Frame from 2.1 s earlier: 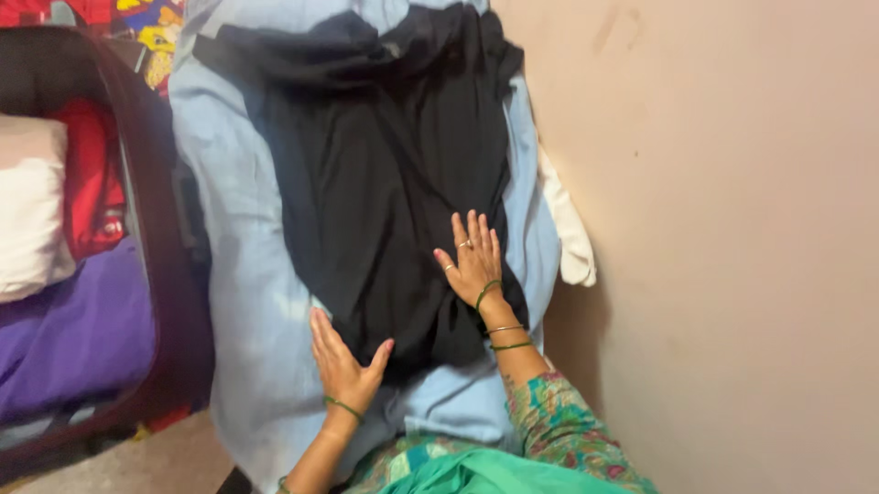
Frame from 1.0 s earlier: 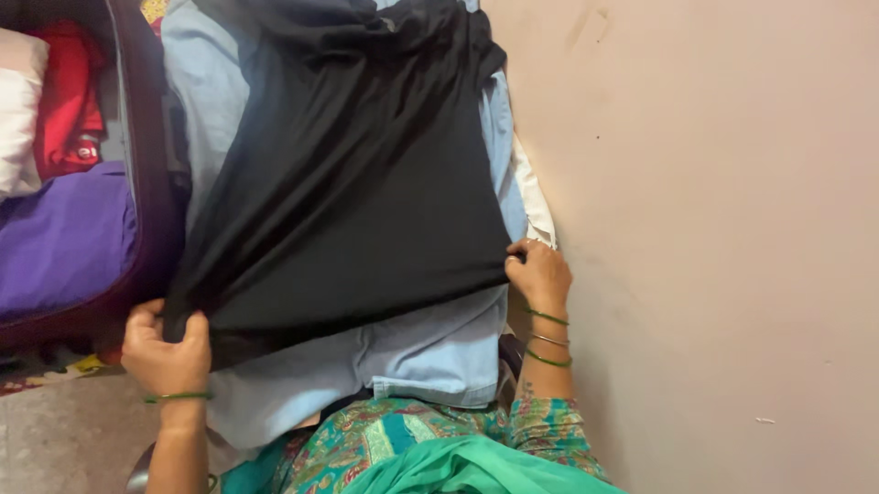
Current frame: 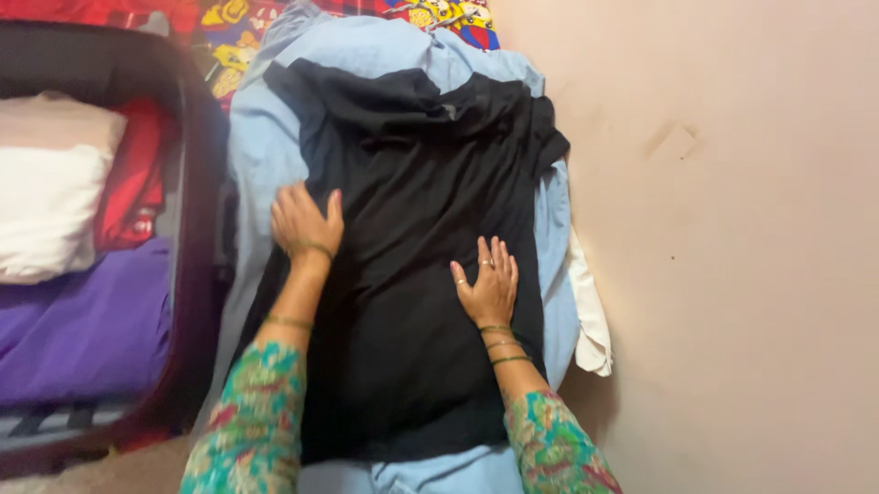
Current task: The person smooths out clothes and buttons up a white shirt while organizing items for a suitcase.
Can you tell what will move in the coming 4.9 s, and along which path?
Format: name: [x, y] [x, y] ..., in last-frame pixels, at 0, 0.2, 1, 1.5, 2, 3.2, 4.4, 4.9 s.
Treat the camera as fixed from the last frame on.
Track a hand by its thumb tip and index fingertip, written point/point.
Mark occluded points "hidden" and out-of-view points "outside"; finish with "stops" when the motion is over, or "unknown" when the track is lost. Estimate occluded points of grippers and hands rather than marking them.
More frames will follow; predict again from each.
black T-shirt: [412, 261] [422, 264] [394, 238] [387, 219] [388, 218] [387, 236] [396, 216] [423, 209]
left hand: [336, 195]/[300, 184] [328, 133]/[287, 130] [332, 82]/[295, 51] [354, 53]/[313, 15] [366, 204]/[314, 167] [379, 244]/[322, 206] [389, 246]/[333, 207] [386, 257]/[331, 206]
right hand: [453, 265]/[483, 238] [454, 265]/[482, 239] [451, 259]/[481, 231] [452, 260]/[481, 232] [452, 261]/[481, 235] [502, 126]/[523, 99] [380, 73]/[387, 41] [279, 95]/[277, 82]

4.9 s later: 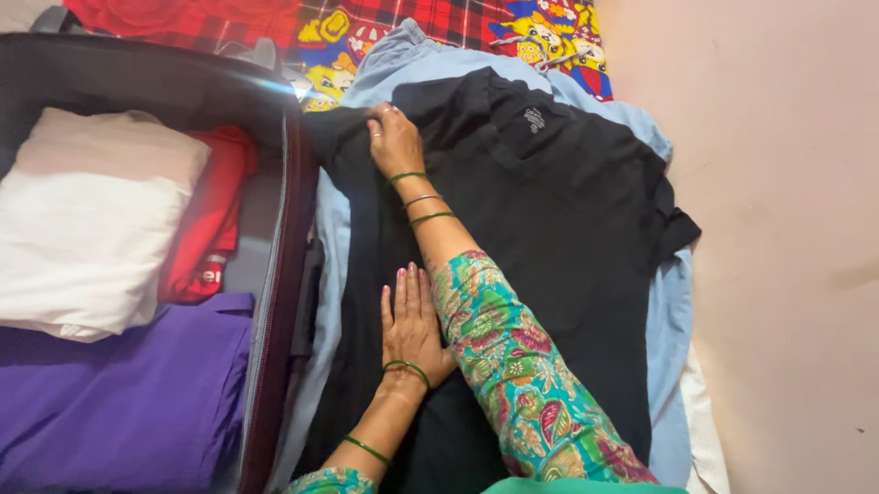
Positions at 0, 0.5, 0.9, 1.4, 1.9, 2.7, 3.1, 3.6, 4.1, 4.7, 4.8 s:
black T-shirt: [505, 268] [506, 268] [465, 284] [455, 280] [450, 273] [471, 271] [480, 281] [470, 285] stops
left hand: [468, 334]/[416, 268] [467, 333]/[417, 271] [470, 326]/[413, 272] [462, 321]/[409, 267] [461, 322]/[410, 267] [467, 316]/[412, 261] [470, 322]/[413, 268] [469, 320]/[413, 265] [469, 313]/[411, 260] [396, 421]/[332, 378] [416, 429]/[352, 384]
right hand: [369, 120]/[368, 106] [360, 144]/[373, 112] [423, 147]/[436, 116] [511, 152]/[533, 132] [581, 183]/[610, 159] [710, 154]/[718, 168] [594, 197]/[613, 170] [509, 259]/[532, 221] [529, 367]/[570, 332] [532, 368]/[569, 336] [530, 377]/[565, 340]

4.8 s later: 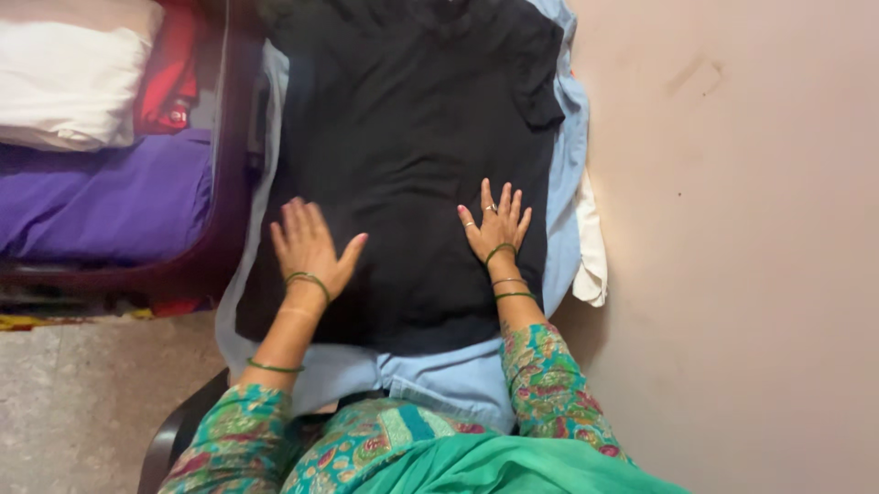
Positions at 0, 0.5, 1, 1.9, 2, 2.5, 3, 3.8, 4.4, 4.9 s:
left hand: [359, 238]/[304, 203] [357, 254]/[297, 216] [355, 272]/[295, 225] outside outside [301, 458]/[324, 388] [322, 458]/[357, 381] [339, 263]/[295, 217] [360, 281]/[301, 224] [378, 256]/[332, 204]
right hand: [459, 210]/[488, 180] [465, 269]/[512, 245] [447, 273]/[505, 235] [466, 274]/[520, 236] [464, 278]/[517, 242] [445, 246]/[485, 215] [401, 266]/[433, 222] [448, 300]/[515, 263] [428, 259]/[470, 223] [394, 254]/[430, 207]

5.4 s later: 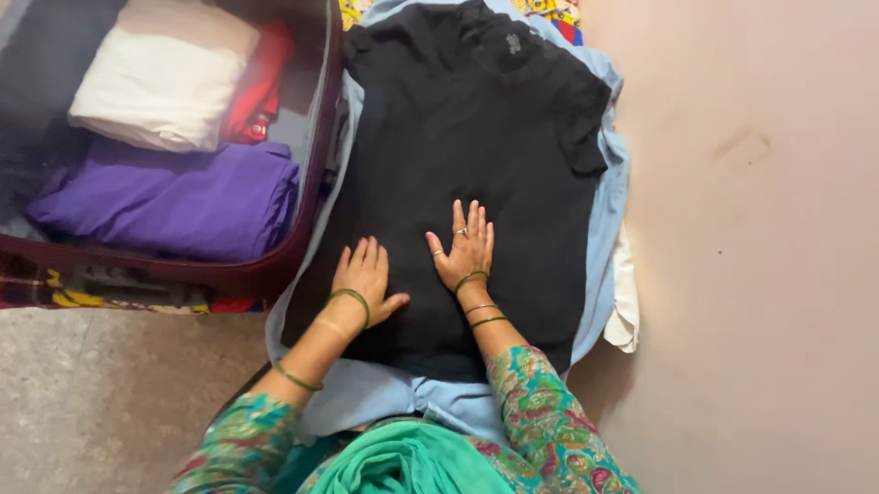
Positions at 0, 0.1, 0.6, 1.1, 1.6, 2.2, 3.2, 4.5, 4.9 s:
folded white and beige garment: [165, 71] [165, 71] [161, 71] [141, 56] [165, 67] [176, 113] stops
red zip-neck shirt: [258, 85] [258, 85] [258, 85] [258, 85] [258, 85] [250, 56] [353, 6] [453, 257] [449, 281]
left hand: [406, 298]/[380, 243] [414, 300]/[404, 261] [221, 152]/[130, 95] [103, 96]/[106, 94] [164, 113]/[114, 77] [270, 137]/[248, 119] outside/[291, 3] [351, 286]/[373, 271] [443, 304]/[434, 285]
right hand: [427, 238]/[460, 202] [429, 236]/[458, 202] [432, 233]/[458, 200] [427, 236]/[454, 202] [428, 236]/[455, 204] [431, 235]/[458, 202] [432, 234]/[458, 203] [553, 286]/[544, 268] [543, 306]/[527, 292]

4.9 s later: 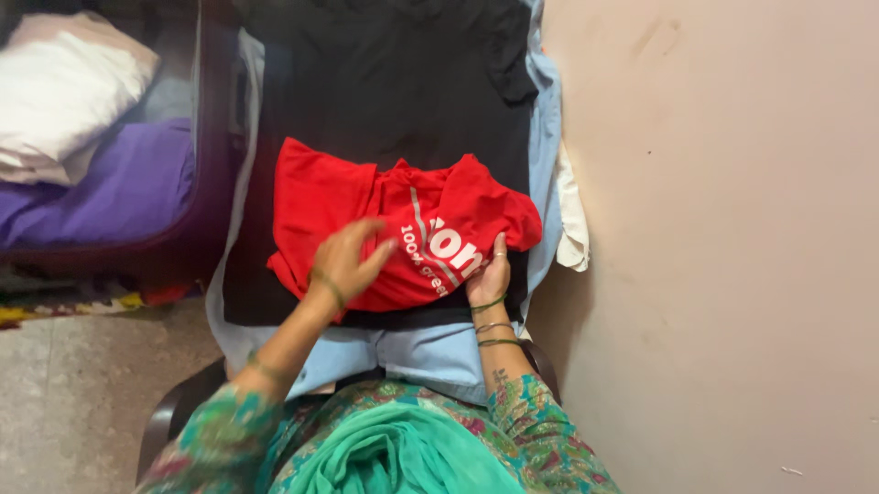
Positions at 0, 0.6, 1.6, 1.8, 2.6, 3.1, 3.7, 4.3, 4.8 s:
red zip-neck shirt: [401, 231] [388, 250] [388, 281] [380, 256] [428, 295] [382, 167] [387, 174] [384, 177] [385, 183]
left hand: [388, 249]/[379, 233] [345, 239]/[335, 225] [381, 274]/[364, 284] [274, 237]/[270, 232] [312, 336]/[323, 314] [326, 143]/[262, 81] [331, 254]/[329, 254] [413, 267]/[408, 263] [380, 244]/[383, 240]
right hand: [499, 237]/[483, 227] [501, 247]/[484, 236] [434, 275]/[431, 263] [517, 236]/[521, 220] [579, 250]/[571, 224] [556, 133]/[561, 127] [474, 234]/[478, 218] [438, 240]/[452, 223] [406, 236]/[421, 201]

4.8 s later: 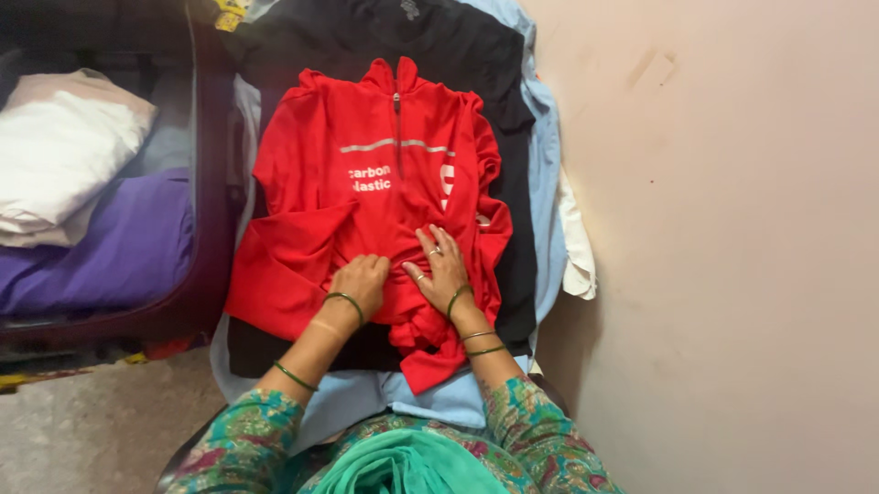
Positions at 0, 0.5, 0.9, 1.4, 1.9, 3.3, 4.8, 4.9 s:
red zip-neck shirt: [385, 213] [397, 264] [398, 271] [399, 269] [395, 270] [391, 268] [388, 280] [389, 280]
left hand: [381, 274]/[383, 269] [395, 230]/[397, 217] [429, 187]/[411, 179] [415, 172]/[402, 172] [411, 172]/[399, 174] [410, 171]/[399, 172] [317, 244]/[308, 238] [314, 241]/[307, 235]
right hand: [407, 265]/[421, 230] [422, 208]/[426, 194] [411, 202]/[425, 204] [405, 207]/[413, 217] [407, 209]/[412, 204] [403, 293]/[413, 294] [456, 183]/[511, 169] [450, 170]/[512, 158]

